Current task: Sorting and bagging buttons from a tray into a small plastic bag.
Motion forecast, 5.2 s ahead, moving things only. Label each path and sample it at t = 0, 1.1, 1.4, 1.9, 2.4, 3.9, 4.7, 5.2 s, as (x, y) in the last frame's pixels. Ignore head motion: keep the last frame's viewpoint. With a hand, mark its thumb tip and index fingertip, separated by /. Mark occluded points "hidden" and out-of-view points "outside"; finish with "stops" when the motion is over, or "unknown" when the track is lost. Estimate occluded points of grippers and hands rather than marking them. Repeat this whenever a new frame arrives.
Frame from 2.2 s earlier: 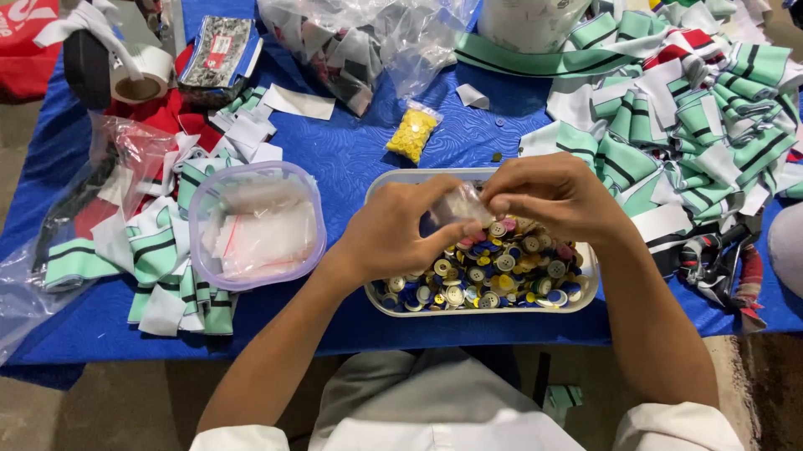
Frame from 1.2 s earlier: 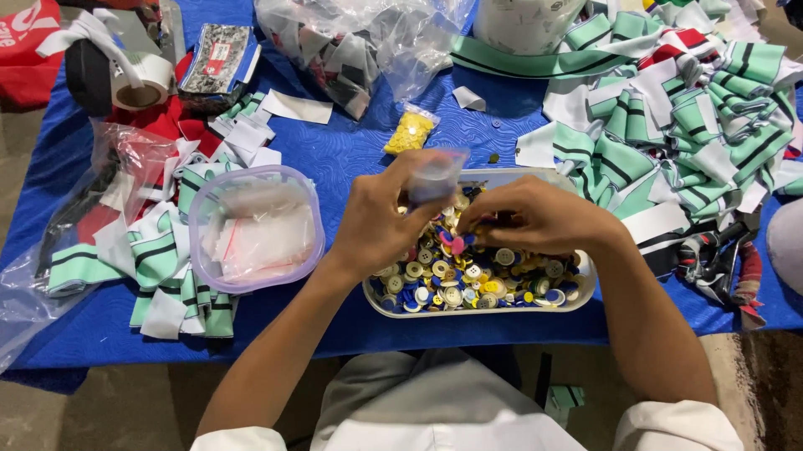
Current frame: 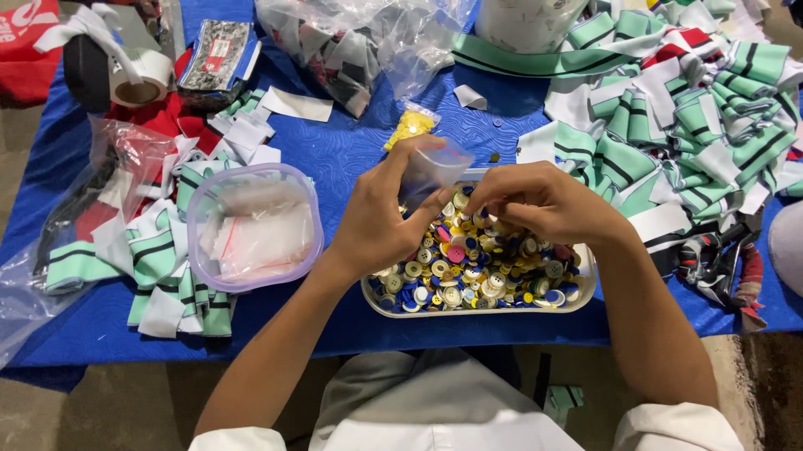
small clear zip bag: (432, 174) (443, 194) (444, 196) (455, 211) (445, 185) (441, 183) (431, 173) (433, 173)
left hand: (451, 194)/(442, 147) (462, 203)/(455, 179) (460, 202)/(459, 179) (476, 232)/(468, 194) (444, 216)/(458, 149) (454, 209)/(457, 164) (445, 195)/(446, 149) (447, 197)/(447, 150)
right hand: (495, 204)/(465, 209) (493, 216)/(470, 215) (495, 202)/(480, 198) (491, 207)/(486, 199) (473, 216)/(464, 215) (496, 203)/(472, 191) (497, 203)/(465, 191) (496, 190)/(466, 175)

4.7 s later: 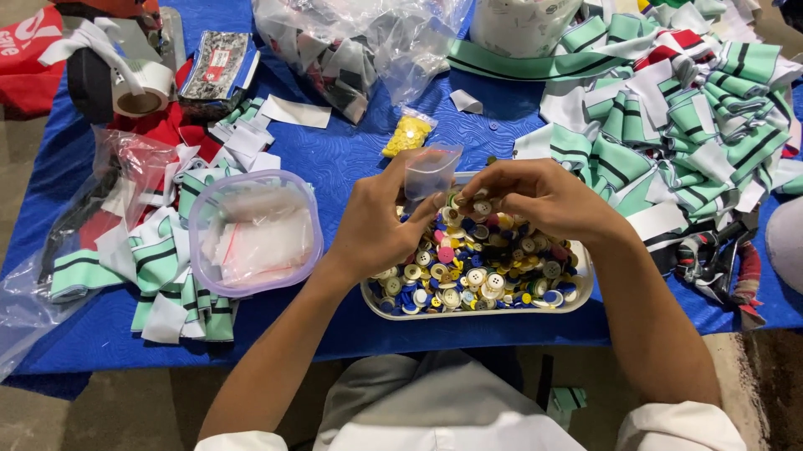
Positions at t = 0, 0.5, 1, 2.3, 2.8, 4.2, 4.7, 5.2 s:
small clear zip bag: (428, 177) (429, 176) (428, 177) (440, 192) (446, 204) (446, 195) (446, 192) (438, 189)
left hand: (442, 198)/(442, 153) (443, 200)/(443, 153) (445, 199)/(443, 152) (458, 212)/(453, 167) (452, 221)/(452, 185) (458, 228)/(464, 172) (459, 217)/(455, 176) (459, 209)/(450, 168)
right hand: (494, 205)/(461, 194) (493, 192)/(462, 178) (483, 214)/(452, 203) (483, 214)/(466, 216) (485, 197)/(474, 187) (488, 182)/(479, 173) (491, 184)/(482, 172) (476, 221)/(455, 218)

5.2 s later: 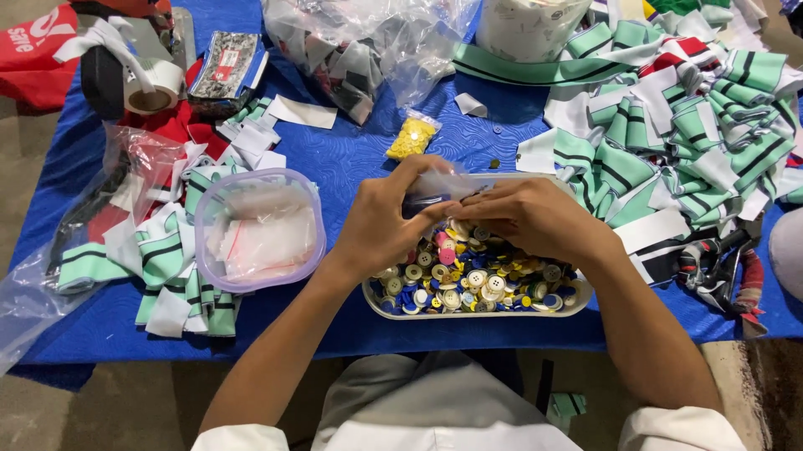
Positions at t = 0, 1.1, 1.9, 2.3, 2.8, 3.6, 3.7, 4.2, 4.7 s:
small clear zip bag: (439, 189) (450, 214) (438, 179) (438, 180) (447, 206) (432, 176) (434, 173) (440, 183) (441, 189)
left hand: (459, 209)/(451, 168) (465, 242)/(463, 191) (453, 207)/(451, 150) (450, 207)/(449, 155) (462, 223)/(458, 197) (451, 202)/(444, 151) (446, 205)/(447, 147) (447, 208)/(452, 151) (453, 212)/(451, 175)
right hand: (477, 222)/(456, 218) (487, 187)/(477, 182) (486, 193)/(502, 216) (476, 229)/(467, 220) (487, 196)/(478, 190) (465, 225)/(457, 225) (461, 239)/(452, 226) (464, 243)/(449, 230) (475, 226)/(452, 214)

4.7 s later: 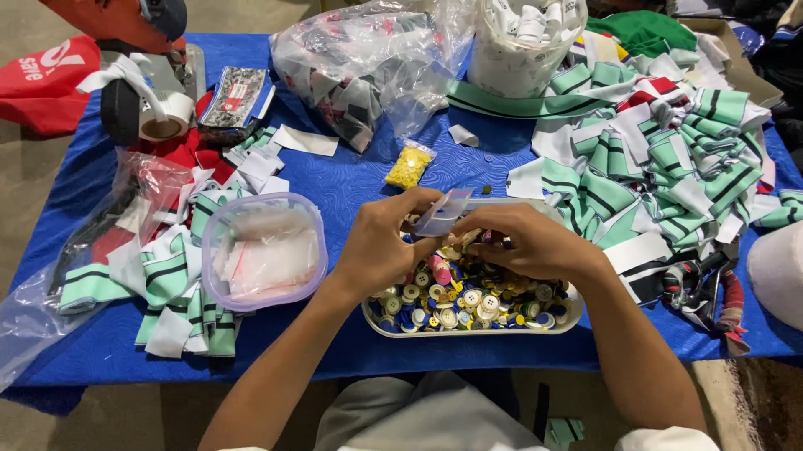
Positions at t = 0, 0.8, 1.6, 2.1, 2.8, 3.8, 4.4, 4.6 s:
right hand: (472, 250)/(450, 238) (484, 229)/(461, 224) (486, 211)/(465, 205) (491, 224)/(466, 210) (484, 233)/(462, 220) stops

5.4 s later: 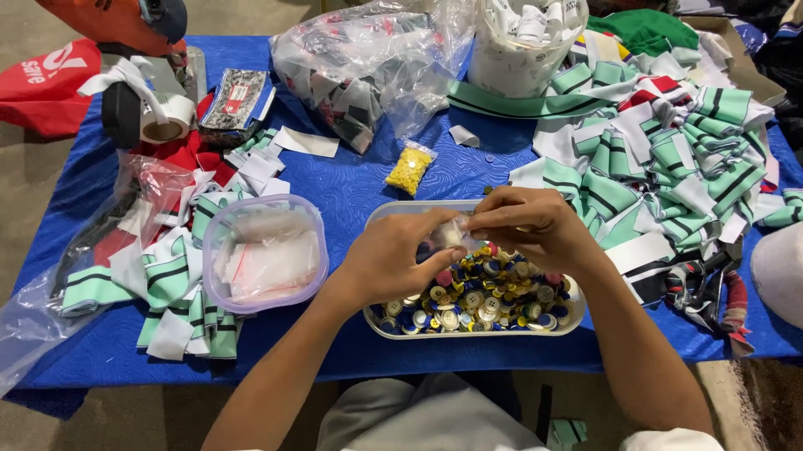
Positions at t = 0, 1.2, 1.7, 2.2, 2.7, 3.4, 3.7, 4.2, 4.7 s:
small clear zip bag: (448, 236) (442, 222) (444, 222) (443, 222) (444, 225) (448, 233) (447, 233) (438, 206) (437, 202)
left hand: (463, 253)/(465, 214) (454, 234)/(454, 210) (456, 235)/(455, 211) (455, 235)/(456, 211) (456, 235)/(457, 210) (462, 242)/(465, 208) (461, 242)/(464, 208) (446, 235)/(453, 181) (441, 226)/(452, 183)
right hand: (480, 230)/(462, 224) (480, 256)/(466, 244) (480, 249)/(466, 233) (485, 243)/(468, 233) (487, 231)/(475, 228) (482, 222)/(467, 223) (483, 223)/(467, 221) (460, 267)/(452, 257) (468, 278)/(452, 262)

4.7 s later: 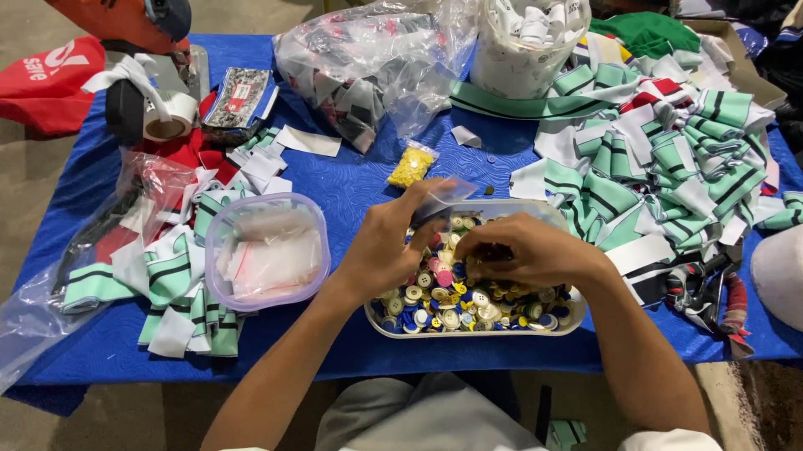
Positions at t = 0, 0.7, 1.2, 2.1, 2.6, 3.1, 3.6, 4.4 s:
small clear zip bag: (440, 202) (435, 202) (434, 200) (444, 217) (451, 233) (449, 224) (440, 192) (433, 200)
left hand: (444, 226)/(455, 183) (444, 228)/(447, 181) (442, 224)/(448, 175) (457, 229)/(452, 199) (460, 247)/(471, 216) (456, 248)/(463, 200) (447, 226)/(447, 161) (443, 225)/(443, 179)
right hand: (470, 278)/(454, 262) (484, 244)/(463, 232) (480, 240)/(460, 228) (480, 238)/(470, 229) (486, 233)/(476, 227) (496, 222)/(484, 218) (466, 313)/(449, 268) (479, 246)/(458, 249)

